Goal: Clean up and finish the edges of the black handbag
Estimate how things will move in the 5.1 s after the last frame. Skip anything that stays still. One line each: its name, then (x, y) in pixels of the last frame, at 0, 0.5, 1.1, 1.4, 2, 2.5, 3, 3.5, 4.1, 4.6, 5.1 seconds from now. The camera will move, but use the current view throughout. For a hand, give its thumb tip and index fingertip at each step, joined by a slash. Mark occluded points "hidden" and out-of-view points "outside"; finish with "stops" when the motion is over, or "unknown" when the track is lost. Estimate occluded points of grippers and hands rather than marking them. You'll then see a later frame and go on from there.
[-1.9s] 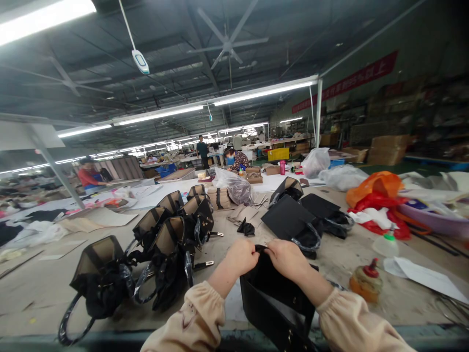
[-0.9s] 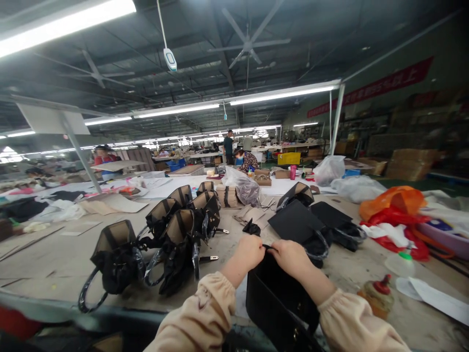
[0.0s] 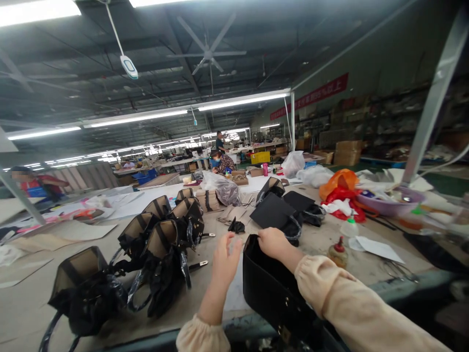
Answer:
black handbag: (278, 290) (290, 284) (283, 269) (284, 261) (285, 258) (282, 256) (283, 256) (283, 255) (282, 254) (282, 253) (279, 252)
left hand: (240, 242)/(237, 236) (269, 273)/(268, 285) (252, 261)/(263, 257) (257, 242)/(263, 237) (264, 229)/(263, 231) (263, 227)/(261, 231) (264, 227)/(263, 230) (262, 226)/(262, 229) (262, 224)/(262, 228) (260, 226)/(262, 226) (254, 236)/(249, 225)
right hand: (261, 237)/(262, 241) (282, 238)/(284, 245) (274, 233)/(278, 240) (275, 228)/(280, 235) (273, 228)/(279, 235) (268, 226)/(271, 231) (270, 226)/(274, 231) (269, 227)/(267, 228) (269, 227)/(267, 228) (267, 225)/(266, 227) (267, 224)/(271, 229)

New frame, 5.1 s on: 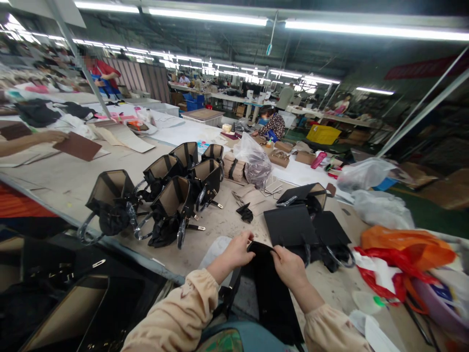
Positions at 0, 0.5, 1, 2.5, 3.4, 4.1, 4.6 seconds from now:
left hand: (253, 255)/(254, 239) (258, 250)/(259, 249) (260, 246)/(259, 246) (260, 244)/(259, 244) stops
right hand: (274, 251)/(275, 257) (273, 251)/(274, 256) (274, 252)/(275, 256) (264, 253)/(266, 244) (267, 246)/(272, 252) (282, 243)/(279, 247) (274, 244)/(274, 249)

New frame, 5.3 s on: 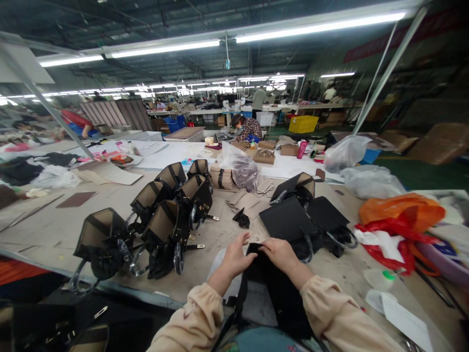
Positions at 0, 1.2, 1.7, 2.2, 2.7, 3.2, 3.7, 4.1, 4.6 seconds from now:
left hand: (255, 255)/(250, 234) (253, 246)/(252, 246) (252, 245)/(252, 246) (251, 250)/(247, 244) (251, 246)/(248, 249) stops

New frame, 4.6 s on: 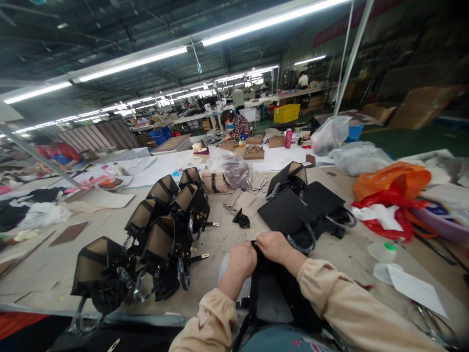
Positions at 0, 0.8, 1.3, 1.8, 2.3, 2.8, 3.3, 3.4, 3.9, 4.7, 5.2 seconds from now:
black handbag: (276, 293) (275, 296) (276, 293) (278, 295) (281, 298) (281, 298) (288, 282) (292, 281) (291, 312) (279, 314) (281, 309)
left hand: (250, 247)/(251, 252) (252, 249)/(252, 253) (251, 249)/(252, 252) (251, 248)/(251, 251) (254, 245)/(255, 241) (253, 243)/(255, 242) (244, 277)/(242, 284) (244, 268)/(237, 276) (242, 296)/(234, 308) (253, 265)/(254, 253) (254, 253)/(255, 253)
right hand: (256, 243)/(259, 245) (255, 242)/(257, 246) (257, 243)/(256, 245) (255, 242)/(255, 244) (273, 262)/(269, 236) (287, 279)/(283, 262) (309, 272)/(307, 275) (318, 271)/(319, 276) (321, 312)/(326, 316) (296, 289)/(295, 286) (301, 287)/(298, 276)

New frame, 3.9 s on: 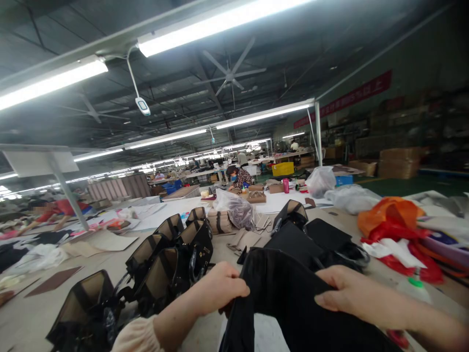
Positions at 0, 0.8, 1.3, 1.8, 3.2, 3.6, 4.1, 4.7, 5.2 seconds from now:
black handbag: (292, 303) outside outside (291, 345) (292, 350) outside outside outside outside
left hand: (245, 291)/(237, 300) (258, 290)/(259, 277) (259, 278)/(261, 281) (259, 274)/(262, 279) (255, 279)/(265, 281) (257, 283)/(264, 291) (258, 283)/(260, 289) (264, 282)/(264, 286) (262, 282)/(266, 289)
right hand: (321, 303)/(329, 309) (310, 321)/(309, 319) (316, 318)/(311, 306) (298, 291)/(287, 273) (265, 286)/(263, 291) (264, 286)/(262, 293) (262, 289)/(264, 298) (267, 291)/(269, 300) (268, 294)/(269, 300)

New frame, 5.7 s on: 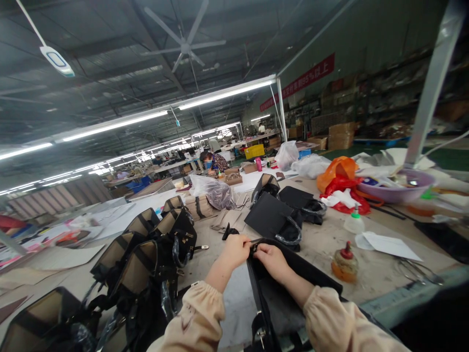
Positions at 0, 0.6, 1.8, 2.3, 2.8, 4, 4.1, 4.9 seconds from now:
black handbag: (287, 301) (289, 303) (285, 299) (284, 302) (284, 299) (279, 294) (278, 294) (282, 293)
right hand: (256, 253)/(259, 260) (255, 249)/(251, 250) (255, 268)/(257, 269) (260, 268)/(262, 263) unknown

